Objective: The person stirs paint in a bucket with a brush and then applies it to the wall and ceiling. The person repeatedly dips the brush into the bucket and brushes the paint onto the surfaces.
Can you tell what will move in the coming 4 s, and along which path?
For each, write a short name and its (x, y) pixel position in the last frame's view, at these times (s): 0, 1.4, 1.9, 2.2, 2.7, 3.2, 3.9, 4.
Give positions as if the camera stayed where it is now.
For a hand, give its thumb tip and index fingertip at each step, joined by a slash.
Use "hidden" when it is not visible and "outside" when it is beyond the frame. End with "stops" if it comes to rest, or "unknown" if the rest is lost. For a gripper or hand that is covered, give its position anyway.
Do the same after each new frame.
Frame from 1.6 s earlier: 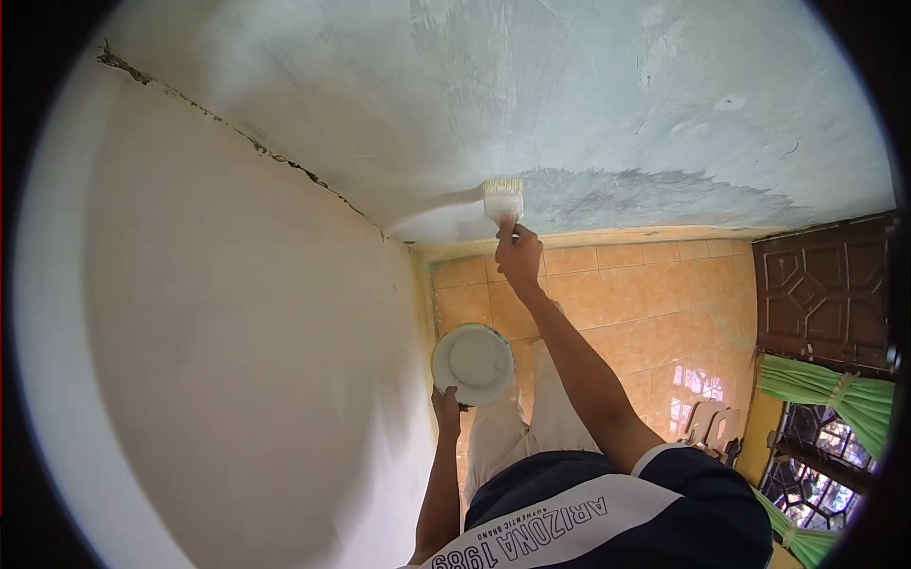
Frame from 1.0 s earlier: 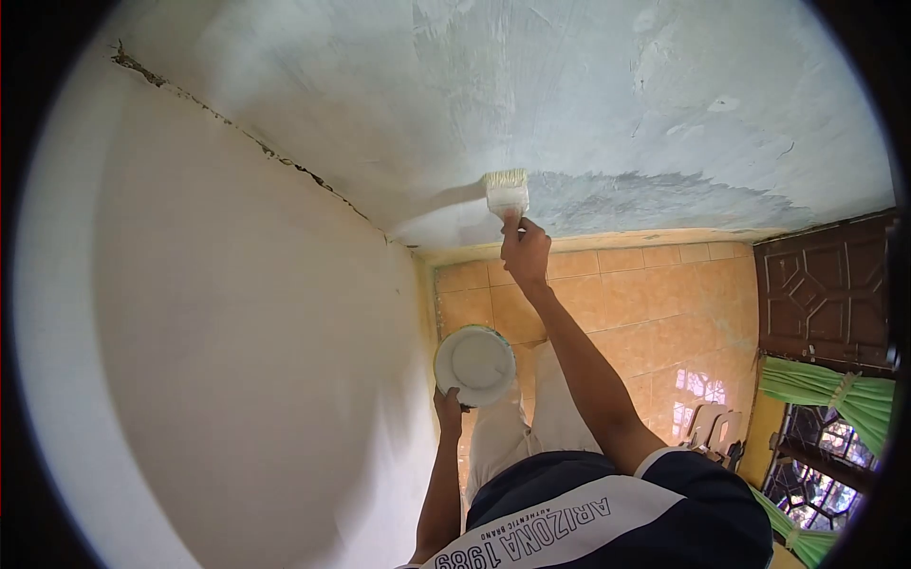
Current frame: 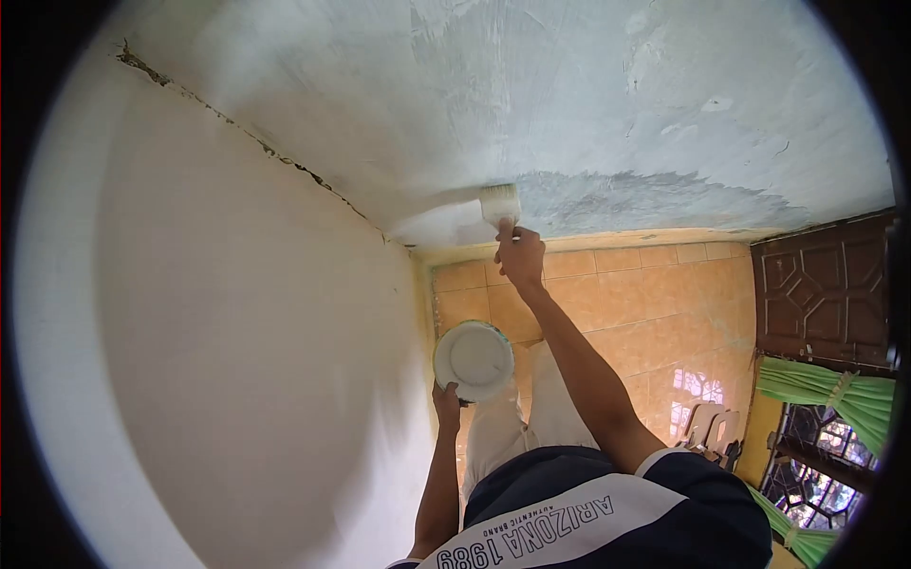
wide paintbrush: (501, 209) (496, 227) (498, 212) (494, 230) (496, 215) (493, 230) stops
right hand: (502, 218)/(498, 244) (496, 235)/(495, 253) (497, 227)/(493, 247) (496, 234)/(493, 256) (496, 231)/(492, 252) (494, 235)/(491, 255) stops

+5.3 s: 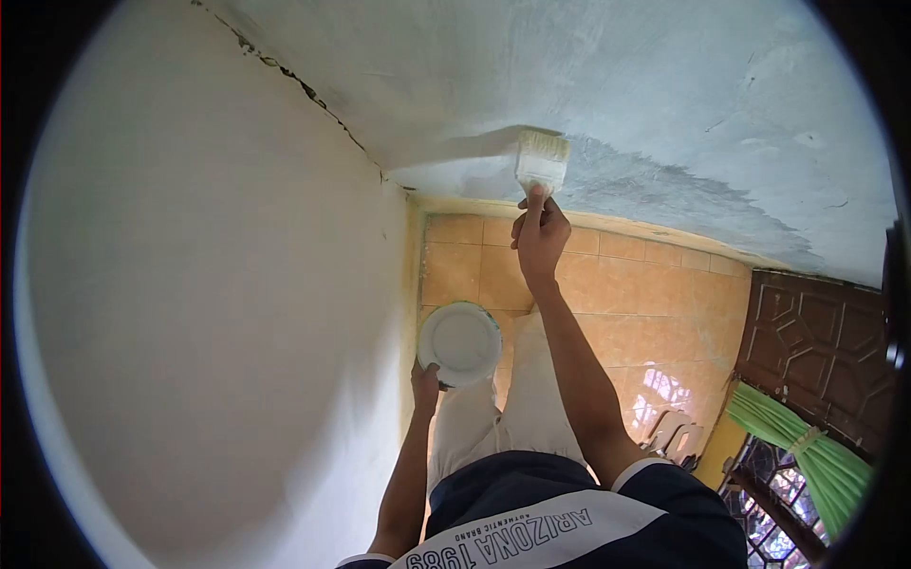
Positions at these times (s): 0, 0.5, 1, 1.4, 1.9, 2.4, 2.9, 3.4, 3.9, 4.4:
wide paintbrush: (541, 168) (510, 187) (531, 164) (518, 180) (514, 185) (515, 189) (520, 203) (537, 185) (558, 181) (520, 199)
small white paint bucket: (460, 344) (465, 346) (468, 343) (472, 348) (485, 340) (503, 350) stops
left hand: (436, 365)/(432, 353) (442, 366)/(436, 350) (445, 367)/(436, 348) (451, 372)/(444, 355) (474, 366)/(469, 355) (498, 376)/(492, 367) (503, 377)/(496, 367) (500, 383)/(494, 373) (491, 382)/(486, 373) (490, 377)/(485, 366)
right hand: (530, 188)/(514, 213) (508, 196)/(501, 218) (524, 177)/(514, 203) (517, 191)/(508, 212) (513, 195)/(506, 217) (515, 193)/(502, 213) (518, 206)/(512, 224) (533, 194)/(522, 215) (557, 197)/(542, 218) (522, 202)/(512, 224)

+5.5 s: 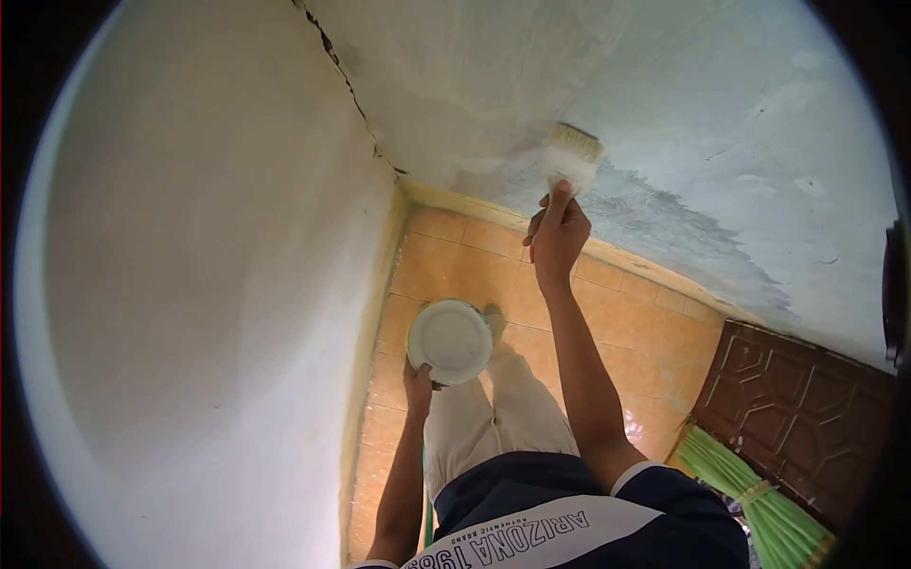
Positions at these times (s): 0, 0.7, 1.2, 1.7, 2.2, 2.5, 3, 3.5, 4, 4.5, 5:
wide paintbrush: (569, 165) (595, 164) (533, 196) (588, 155) (523, 176) (499, 192) (477, 204) (471, 210) (472, 234) (493, 177) (507, 137)
small white paint bucket: (450, 341) (419, 325) (430, 323) (427, 320) (421, 329) (424, 330) (428, 322) (422, 318) (426, 324) (422, 327) (419, 332)
left hand: (429, 366)/(424, 350) (393, 349)/(391, 327) (404, 345)/(400, 323) (402, 344)/(399, 323) (399, 350)/(396, 332) (404, 349)/(401, 335) (414, 339)/(411, 330) (408, 336)/(405, 329) (413, 343)/(409, 330) (406, 348)/(402, 334) (401, 353)/(396, 337)
right hand: (559, 183)/(537, 212) (586, 185)/(560, 217) (534, 202)/(522, 226) (580, 175)/(558, 201) (516, 187)/(507, 209) (493, 201)/(486, 221) (475, 208)/(468, 230) (469, 213)/(461, 229) (471, 242)/(463, 255) (492, 200)/(472, 208) (500, 159)/(479, 180)

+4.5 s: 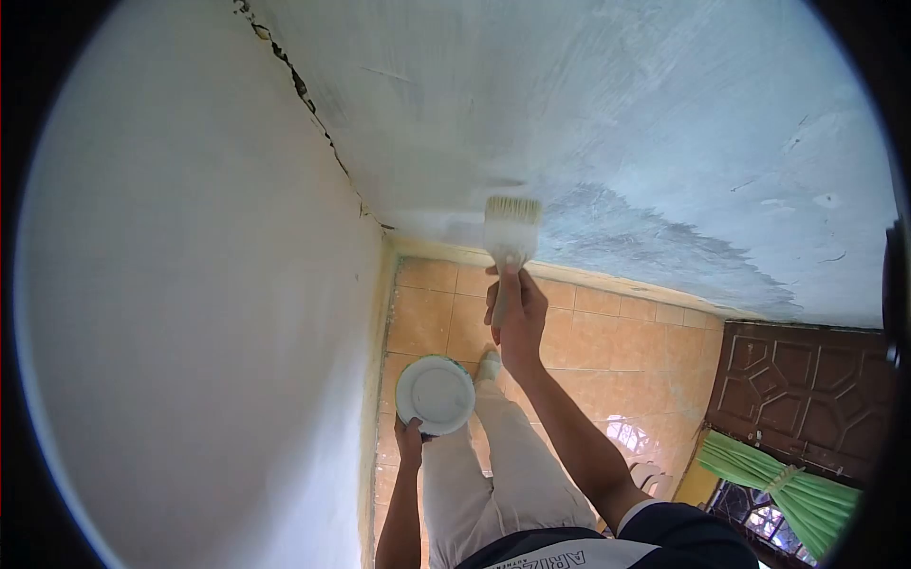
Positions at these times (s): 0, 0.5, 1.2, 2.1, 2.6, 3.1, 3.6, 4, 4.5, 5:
wide paintbrush: (510, 238) (528, 193) (474, 230) (449, 257) (454, 268) (547, 262) (579, 221) (623, 225) (585, 246) (592, 222)
small white paint bucket: (434, 395) (431, 401) (435, 390) (433, 386) (439, 389) (444, 384) (465, 416) (447, 432) (451, 381) (466, 332)
left hand: (421, 421)/(413, 404) (415, 425)/(407, 408) (426, 416)/(420, 405) (428, 408)/(420, 402) (436, 410)/(429, 404) (432, 411)/(421, 395) (447, 441)/(437, 421) (430, 467)/(418, 442) (435, 429)/(420, 401) (434, 373)/(425, 339)
right hand: (513, 266)/(489, 275) (524, 220)/(498, 245) (470, 247)/(459, 269) (446, 260)/(440, 275) (454, 273)/(450, 285) (549, 280)/(532, 299) (579, 237)/(557, 264) (620, 248)/(591, 276) (586, 257)/(565, 282) (594, 238)/(571, 267)

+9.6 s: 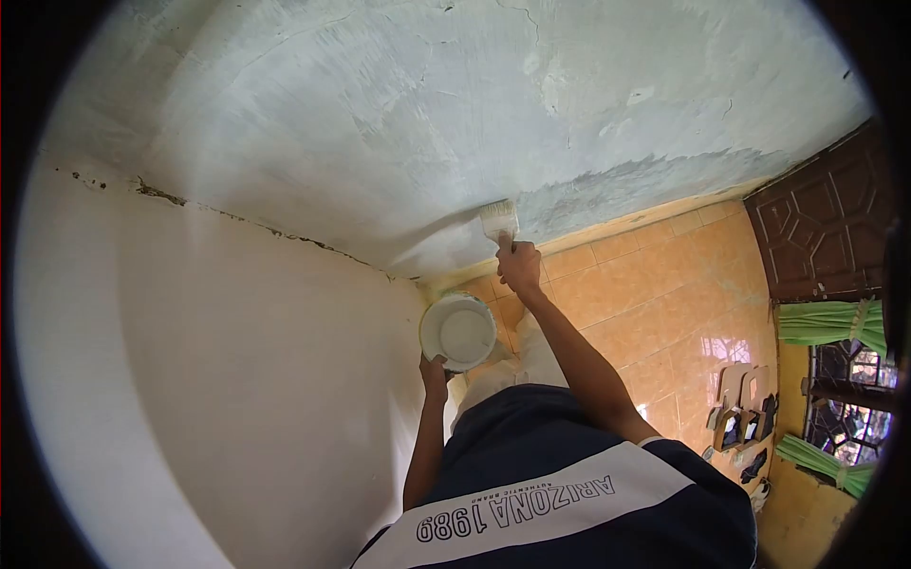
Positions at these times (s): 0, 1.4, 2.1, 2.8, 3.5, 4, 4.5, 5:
wide paintbrush: (500, 225) (506, 238) (503, 243) (499, 241) (501, 240) (504, 222) (508, 227) (506, 237)
small white paint bucket: (457, 333) (480, 359) (543, 370) (544, 372) (544, 365) (541, 358) stops
left hand: (445, 357)/(436, 343) (479, 387)/(468, 377) (543, 393)/(534, 389) (544, 397)/(534, 392) (543, 390)/(531, 384) (541, 381)/(531, 377) stops

